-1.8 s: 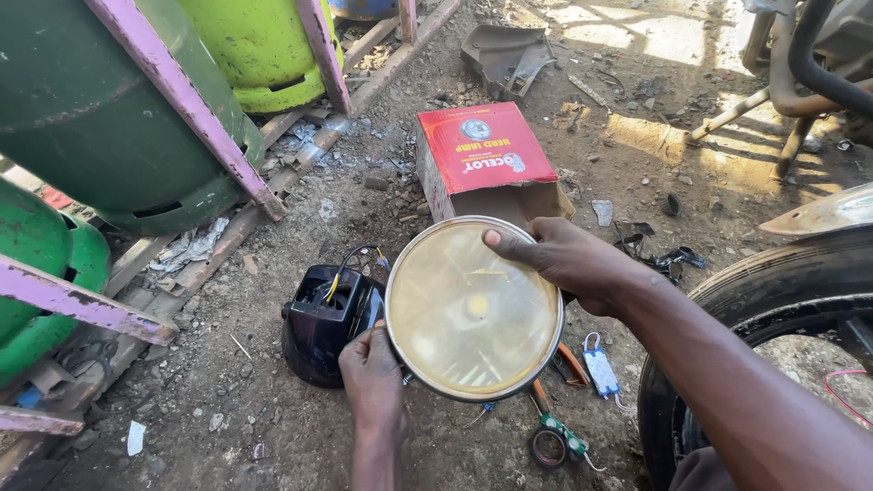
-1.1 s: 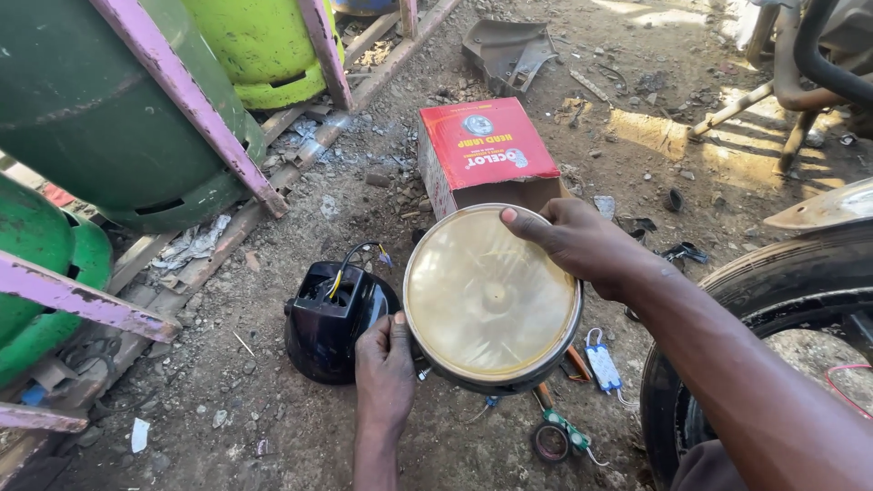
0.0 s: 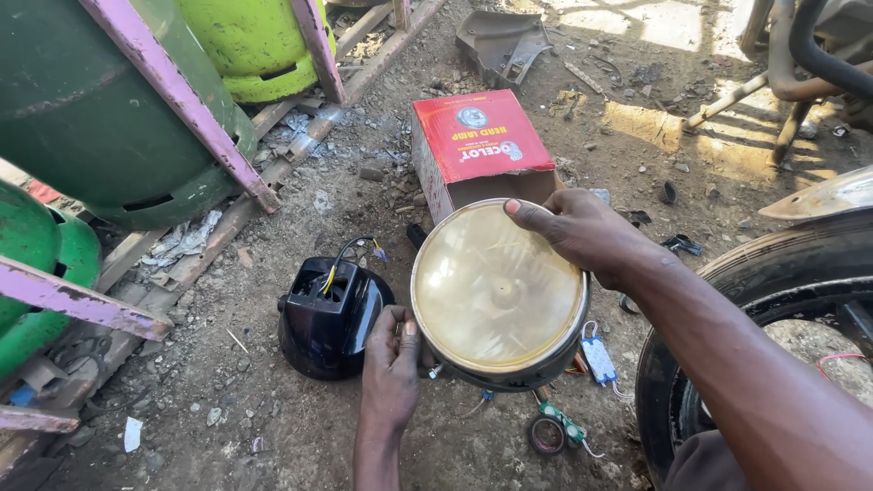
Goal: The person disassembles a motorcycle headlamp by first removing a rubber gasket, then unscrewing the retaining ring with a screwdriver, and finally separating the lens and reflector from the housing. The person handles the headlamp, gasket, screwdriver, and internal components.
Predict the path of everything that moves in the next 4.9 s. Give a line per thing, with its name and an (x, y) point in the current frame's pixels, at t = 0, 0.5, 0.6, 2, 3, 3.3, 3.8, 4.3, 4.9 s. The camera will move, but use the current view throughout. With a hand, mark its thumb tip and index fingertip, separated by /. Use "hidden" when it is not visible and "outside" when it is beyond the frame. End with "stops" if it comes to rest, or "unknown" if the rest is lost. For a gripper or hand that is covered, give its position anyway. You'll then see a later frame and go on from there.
yellowed headlamp lens with chrome reflector: (499, 288) (499, 289) (493, 289) (490, 290) (489, 275) (501, 240) (562, 167) (619, 250) (584, 284)
dusty black empty headlamp housing: (496, 353) (496, 353) (490, 352) (486, 347) (442, 336) (451, 364) (451, 364) (451, 364) (468, 404)
left hand: (410, 317)/(423, 331) (413, 319)/(425, 334) (401, 315)/(420, 344) (399, 314)/(427, 335) (383, 333)/(407, 349) (366, 346)/(388, 378) (351, 341)/(372, 358) (364, 340)/(357, 330) (350, 346)/(361, 344)
right hand: (503, 204)/(539, 235) (502, 207)/(538, 236) (499, 207)/(536, 238) (506, 210)/(533, 246) (511, 200)/(551, 240) (541, 171)/(558, 208) (617, 122)/(620, 151) (578, 231)/(596, 211) (490, 348)/(458, 337)

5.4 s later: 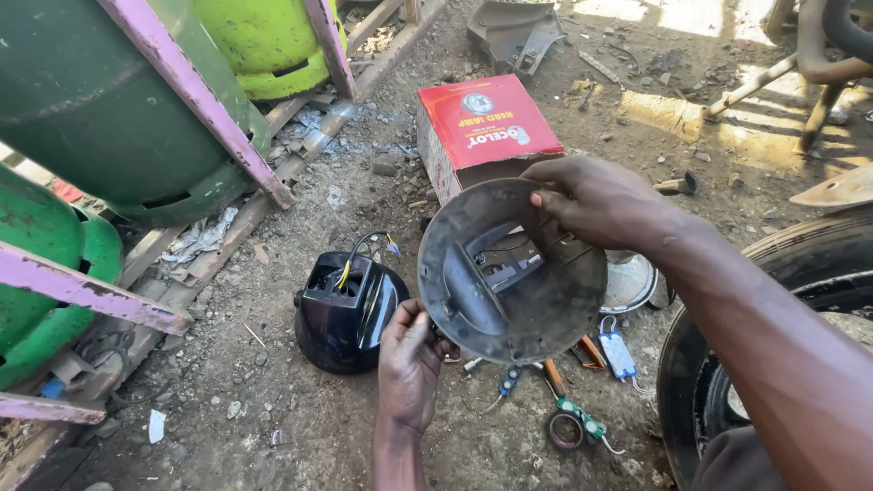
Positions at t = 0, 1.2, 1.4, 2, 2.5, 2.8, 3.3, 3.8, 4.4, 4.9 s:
dusty black empty headlamp housing: (511, 270) (511, 268) (509, 270) (506, 259) (516, 265) (518, 264) (511, 258) (507, 259) (509, 255) (530, 285)
left hand: (423, 313)/(433, 305) (411, 307)/(440, 334) (423, 311)/(440, 319) (428, 326)/(448, 333) (450, 362)/(457, 346) (453, 365)/(459, 343) (456, 358)/(453, 347) (469, 355)/(454, 352) (448, 333)/(418, 306) (364, 309)/(355, 300)
right hand: (530, 199)/(517, 190) (534, 198)/(519, 201) (533, 200)/(517, 199) (537, 195)/(524, 198) (543, 202)/(532, 199) (546, 203)/(539, 200) (542, 202)/(539, 199) (541, 204)/(537, 201) (543, 200)/(541, 192) (545, 228)/(536, 224)

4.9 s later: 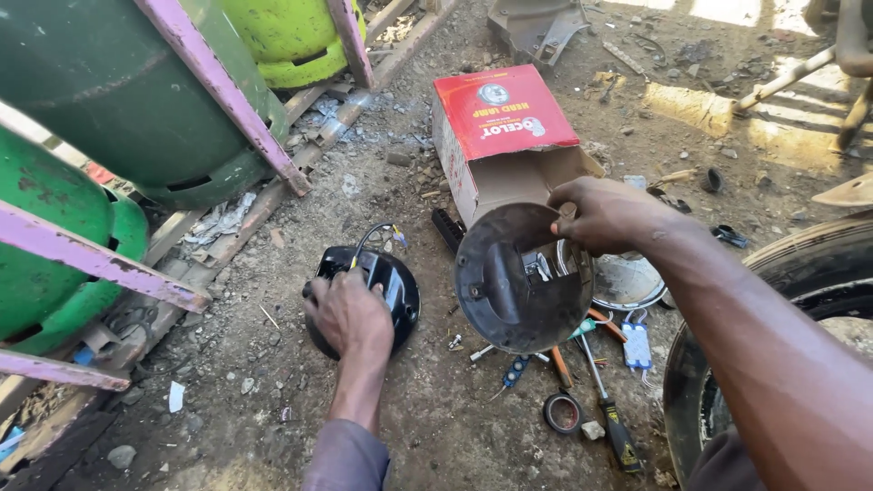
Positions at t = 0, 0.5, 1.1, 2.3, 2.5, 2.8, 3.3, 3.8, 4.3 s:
dusty black empty headlamp housing: (524, 277) (434, 294) stops
glossy black headlamp with chrome ring and wires: (363, 303) (369, 324) (384, 344) (408, 314) (408, 317) (411, 313) (414, 313) (409, 309) (418, 313)
screwdriver with black and yellow handle: (606, 402) (606, 402) (604, 402) (491, 253) (489, 264) (459, 238) (479, 206) (409, 210) (386, 247)
left hand: (372, 298)/(364, 288) (325, 267)/(328, 310) (341, 290)/(346, 325) (352, 278)/(359, 319) (350, 283)/(356, 319) (354, 279)/(357, 320) (364, 271)/(363, 320) (393, 268)/(361, 306) (410, 271)/(375, 309)
right hand: (552, 223)/(545, 219) (528, 241)/(529, 237) (587, 370)/(605, 372) (573, 261)/(517, 255) (560, 265)/(510, 261) (517, 211)/(521, 205) (556, 144)/(569, 150) (483, 173)/(508, 141) (423, 259)/(424, 236)

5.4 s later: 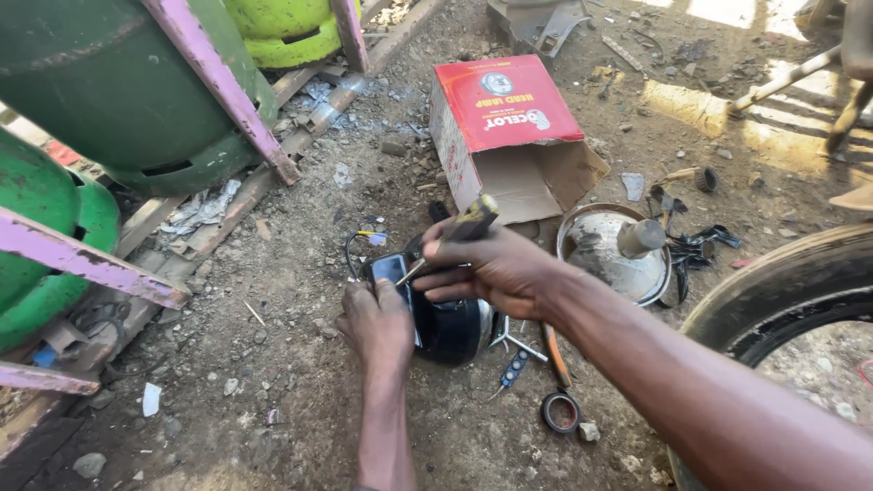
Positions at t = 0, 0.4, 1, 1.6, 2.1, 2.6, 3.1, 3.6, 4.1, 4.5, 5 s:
screwdriver with black and yellow handle: (447, 241) (490, 184) (498, 164) (491, 172) (502, 179) (497, 186) (500, 192) (501, 191) (499, 193) (498, 192) (509, 190)
left hand: (381, 282)/(380, 293) (403, 275)/(380, 302) (427, 273)/(361, 295) (425, 274)/(370, 286) (430, 278)/(366, 283) (428, 283)/(377, 285) (428, 285)/(390, 281) (427, 284)/(378, 282) (420, 281)/(407, 260) (446, 284)/(443, 267) (444, 281)/(446, 268)
right hand: (424, 236)/(428, 239) (483, 147)/(497, 155) (479, 137)/(489, 144) (498, 82)/(498, 97) (503, 135)/(512, 128) (478, 101)/(515, 148) (489, 139)/(510, 150) (506, 136)/(512, 146) (519, 159)/(499, 117) (498, 156)/(491, 124) (503, 122)/(523, 122)

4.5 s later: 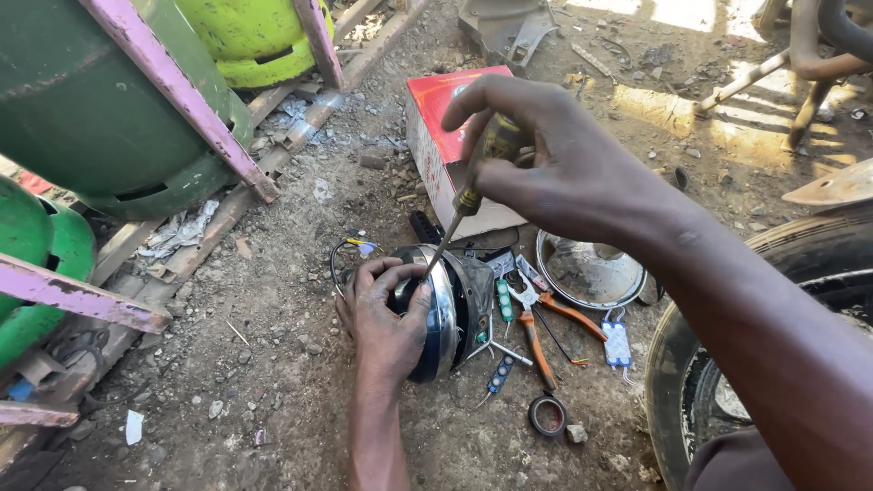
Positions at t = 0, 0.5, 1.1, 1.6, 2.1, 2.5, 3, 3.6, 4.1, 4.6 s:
right hand: (464, 167)/(456, 137) (468, 134)/(488, 133) (462, 153)/(468, 127) (486, 151)/(456, 106) (456, 158)/(461, 125) (463, 137)/(476, 121) (488, 158)/(462, 105) (479, 165)/(453, 117) (450, 152)/(449, 125) (466, 170)/(445, 118)

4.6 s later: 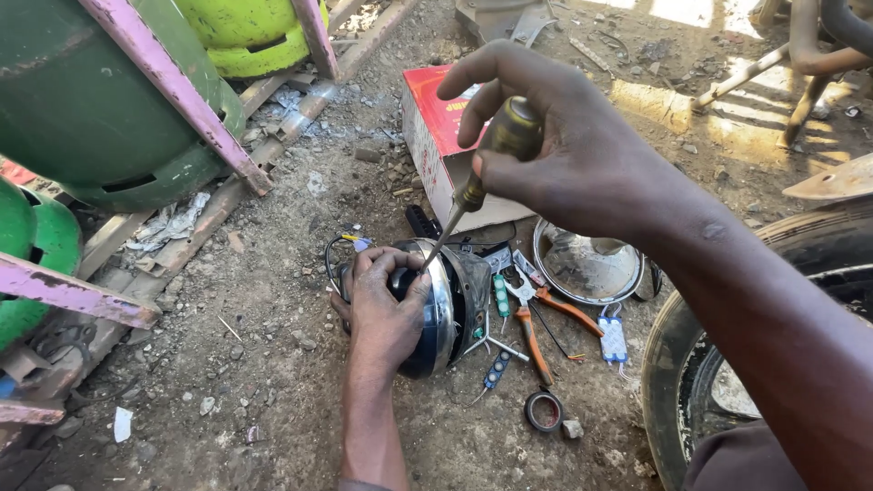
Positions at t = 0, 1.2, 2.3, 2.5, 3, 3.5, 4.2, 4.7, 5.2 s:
screwdriver with black and yellow handle: (469, 195) (473, 188) (482, 188) (474, 185) (479, 185) (482, 184) (480, 185) (486, 176) (486, 178)
right hand: (467, 160)/(446, 106) (462, 124)/(479, 123) (481, 124)/(495, 115) (486, 138)/(478, 101) (470, 110)/(493, 110) (489, 129)/(496, 114) (462, 119)/(488, 113) (480, 145)/(501, 105) (470, 137)/(511, 80)

